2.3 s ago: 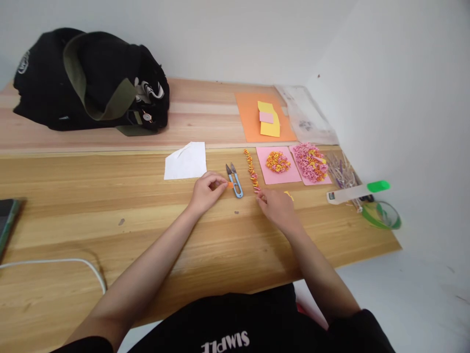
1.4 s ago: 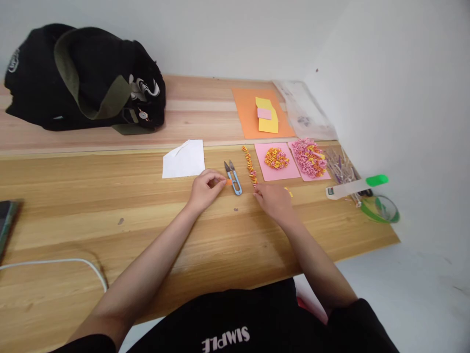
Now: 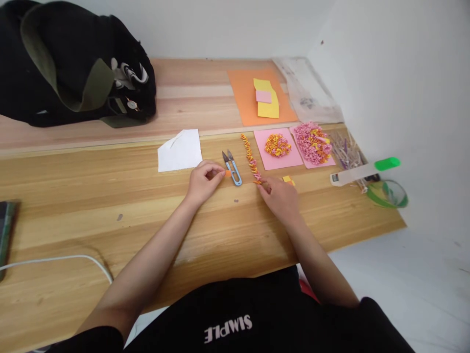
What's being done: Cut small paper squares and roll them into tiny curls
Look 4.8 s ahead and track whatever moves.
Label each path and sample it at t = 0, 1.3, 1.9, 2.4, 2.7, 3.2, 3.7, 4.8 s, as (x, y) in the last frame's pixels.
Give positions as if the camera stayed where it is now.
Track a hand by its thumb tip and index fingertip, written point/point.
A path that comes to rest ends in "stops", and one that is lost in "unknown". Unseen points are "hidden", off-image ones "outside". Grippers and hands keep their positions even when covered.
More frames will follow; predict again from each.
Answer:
small orange paper square: (228, 174) (227, 174) (228, 174) (228, 174) (228, 174) (223, 190) stops
left hand: (223, 172)/(224, 174) (224, 172)/(224, 174) (223, 172)/(224, 174) (224, 173)/(224, 174) (225, 172)/(225, 175) (221, 191)/(219, 192) (225, 192)/(223, 193) (226, 193)/(222, 195)
right hand: (261, 185)/(259, 181) (258, 175)/(262, 177) (269, 176)/(268, 176) (266, 184)/(263, 184) (257, 176)/(254, 180) (222, 202)/(221, 198) (227, 192)/(225, 192) (228, 191)/(224, 192)

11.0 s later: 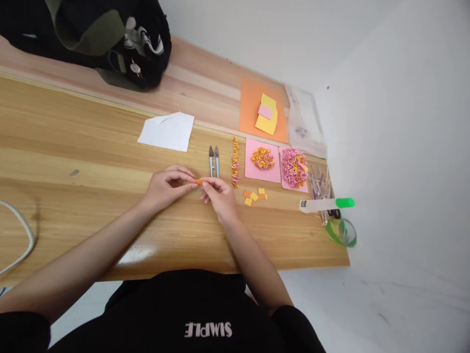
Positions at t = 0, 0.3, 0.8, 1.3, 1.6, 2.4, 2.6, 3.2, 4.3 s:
right hand: (201, 182)/(199, 181) (199, 182)/(199, 181) (201, 182)/(199, 181) (200, 181)/(200, 181) (198, 182)/(197, 181) (198, 185)/(196, 184) (197, 185)/(195, 184) (198, 185)/(195, 183) (193, 188)/(192, 186)

